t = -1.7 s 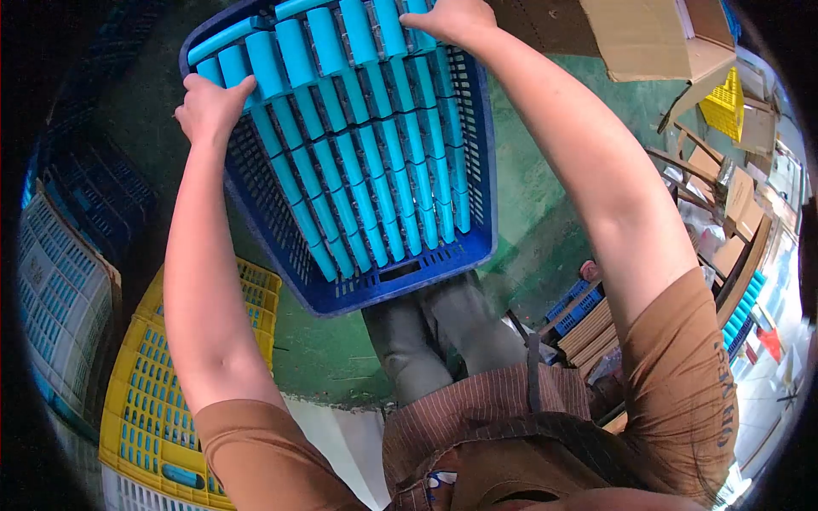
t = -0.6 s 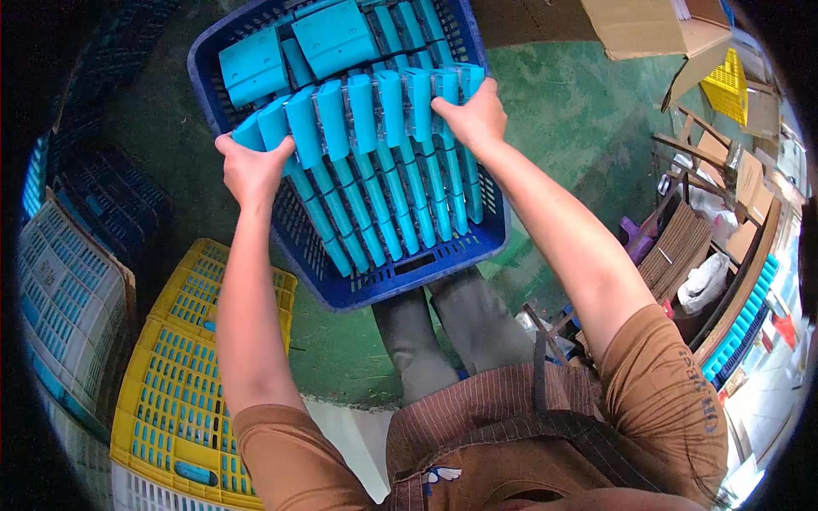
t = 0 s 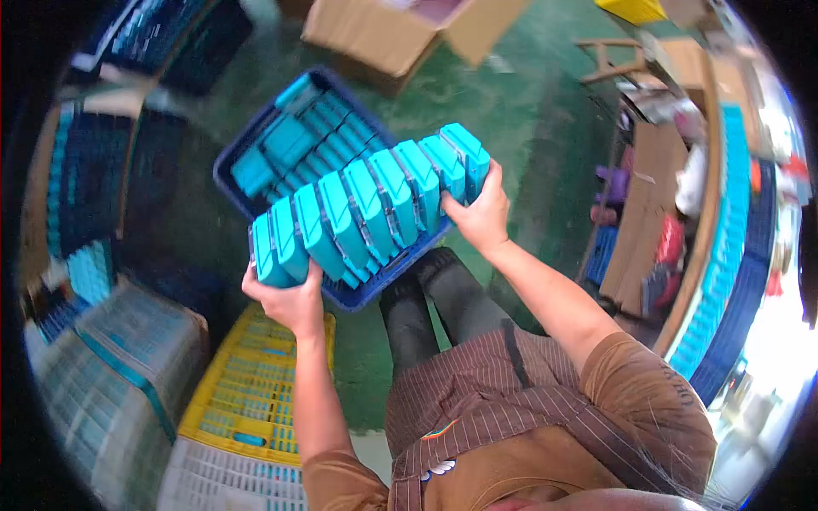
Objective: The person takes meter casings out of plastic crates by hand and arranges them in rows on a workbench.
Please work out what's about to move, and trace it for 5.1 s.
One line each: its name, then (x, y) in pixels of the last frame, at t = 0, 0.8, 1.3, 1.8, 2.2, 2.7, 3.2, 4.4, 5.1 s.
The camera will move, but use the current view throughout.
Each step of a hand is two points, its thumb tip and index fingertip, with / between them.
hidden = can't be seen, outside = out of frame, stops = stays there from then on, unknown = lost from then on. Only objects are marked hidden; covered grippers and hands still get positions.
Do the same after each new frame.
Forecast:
row of turquoise meter casings: (368, 204) (663, 418) (642, 413) (648, 408) stops
left hand: (310, 254)/(252, 260) (678, 420)/(700, 403) (658, 405)/(679, 388) (588, 417)/(601, 401) (470, 434)/(456, 428) (607, 474)/(597, 476) unknown
right hand: (443, 192)/(484, 155) (647, 447)/(647, 450) (609, 441)/(614, 446) (609, 443)/(620, 447) (612, 444)/(621, 451) (611, 429)/(623, 434) (602, 388)/(619, 378) (519, 257)/(517, 246) (394, 214)/(409, 186)

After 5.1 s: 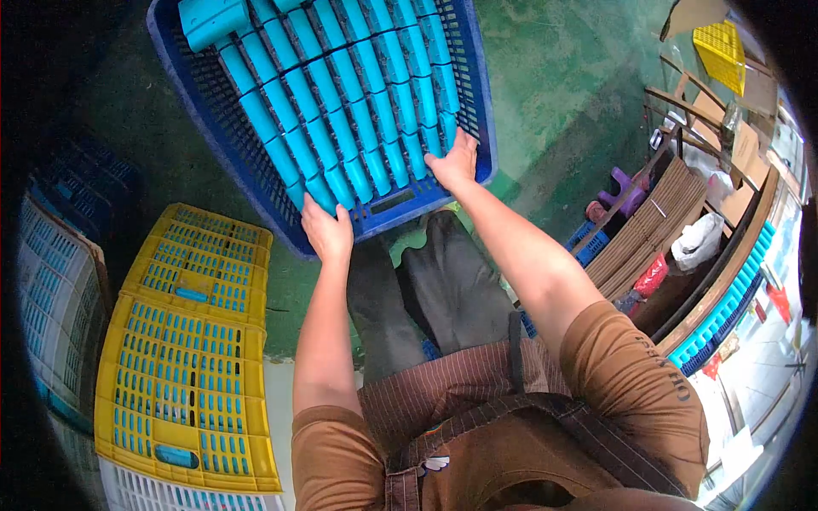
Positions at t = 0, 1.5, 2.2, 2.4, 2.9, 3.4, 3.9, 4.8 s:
row of turquoise meter casings: (380, 172) (394, 177) (363, 123) (367, 139) (645, 437) (664, 443) (581, 456) (524, 436)
left hand: (338, 207)/(305, 194) (350, 205)/(298, 218) (315, 144)/(255, 154) (316, 171)/(246, 180) outside (667, 478)/(698, 484) (601, 469)/(628, 460) (546, 447)/(564, 439)
right hand: (427, 157)/(462, 128) (456, 169)/(492, 148) (426, 104)/(469, 78) (448, 129)/(498, 95) (670, 443)/(714, 403) (641, 463)/(648, 454) (559, 480)/(551, 485) (509, 450)/(504, 454)

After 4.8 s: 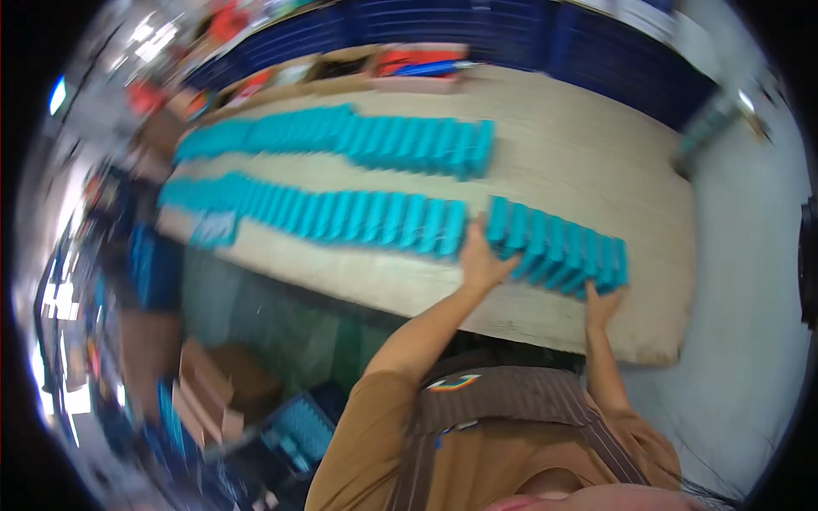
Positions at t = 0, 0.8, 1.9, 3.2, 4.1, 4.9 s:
row of turquoise meter casings: (557, 249) (351, 356) stops
row of turquoise meter casings: (313, 419) (313, 419) (313, 419) (317, 417) (317, 415) (260, 437)
left hand: (517, 252)/(483, 218) (460, 340)/(445, 307) (360, 463)/(365, 462) (327, 431)/(331, 441) (325, 430)/(331, 440) (275, 460)/(275, 470)
right hand: (590, 279)/(617, 273) (570, 278)/(596, 267) (305, 350)/(307, 344) (304, 403)/(294, 395) (306, 401)/(298, 391) (255, 423)/(243, 409)

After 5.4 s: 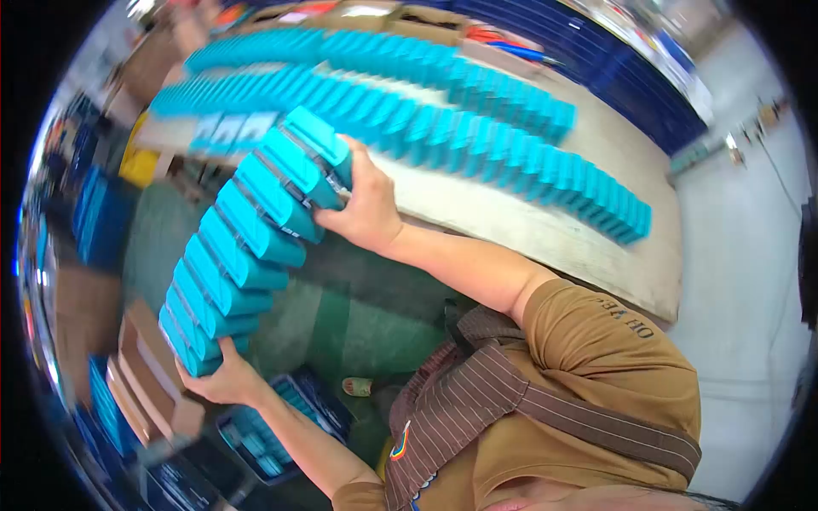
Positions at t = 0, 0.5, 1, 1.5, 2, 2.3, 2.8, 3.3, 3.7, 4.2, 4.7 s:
row of turquoise meter casings: (249, 236) (553, 102) (537, 149) (527, 153) stops
left hand: (217, 329)/(179, 356) (503, 82)/(463, 40) (510, 141)/(483, 109) (425, 141)/(408, 101) (300, 491)/(306, 499) (304, 500)/(310, 501) (288, 503)/(298, 500) (233, 490)/(239, 488) (226, 483)/(234, 491) (234, 482)/(242, 495) (234, 480)/(237, 493)
right hand: (325, 201)/(349, 131) (590, 156)/(616, 162) (578, 184)/(596, 179) (601, 180)/(618, 185) (400, 119)/(405, 107) (231, 453)/(214, 439) (240, 460)/(231, 444) (184, 447)/(185, 440) (200, 451)/(191, 446) (203, 450)/(191, 437) (209, 443)/(200, 429)

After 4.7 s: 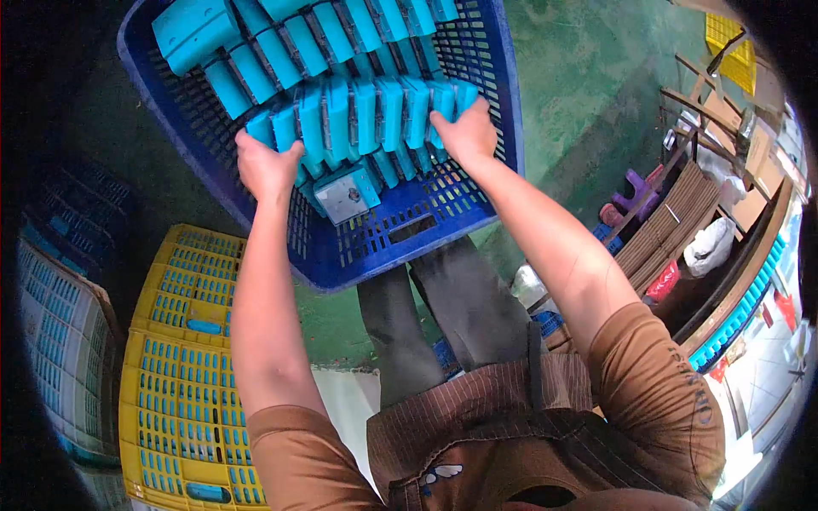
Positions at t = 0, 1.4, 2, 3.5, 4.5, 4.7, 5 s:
row of turquoise meter casings: (360, 118) outside (663, 462) (512, 470) (547, 463) (547, 463) hidden
left hand: (297, 139)/(248, 131) outside (666, 462)/(715, 483) (518, 461)/(541, 452) (377, 366)/(350, 320) (338, 345)/(313, 294) (205, 267)/(205, 234)
right hand: (433, 115)/(475, 107) (699, 401)/(740, 346) (636, 447)/(645, 439) (460, 447)/(452, 450) (544, 395)/(552, 397) (602, 353)/(606, 331) (647, 235)/(637, 217)

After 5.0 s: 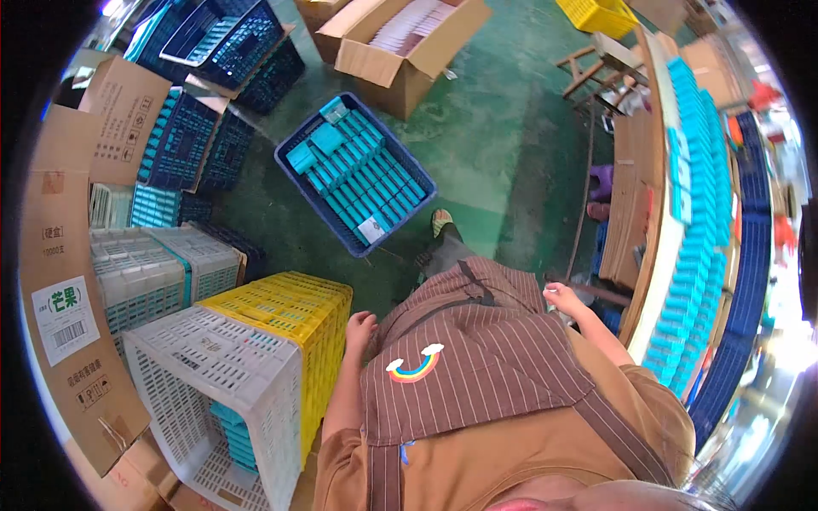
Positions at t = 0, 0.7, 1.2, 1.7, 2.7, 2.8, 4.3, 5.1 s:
row of turquoise meter casings: (341, 158) (341, 158) (344, 156) (350, 161) (353, 173) (346, 166) (669, 423) (600, 500)
left hand: (373, 317)/(371, 314) (352, 226)/(347, 226) (323, 172)/(310, 178) (327, 175)/(313, 178) (328, 179)/(307, 175) (320, 175)/(296, 171) (678, 389)/(709, 369) (617, 490)/(636, 481)
right hand: (543, 292)/(547, 287) (386, 148)/(385, 137) (367, 144)/(373, 124) (372, 150)/(384, 136) (385, 173)/(405, 160) (383, 166)/(403, 151) (643, 438)/(645, 454) (576, 510)/outside

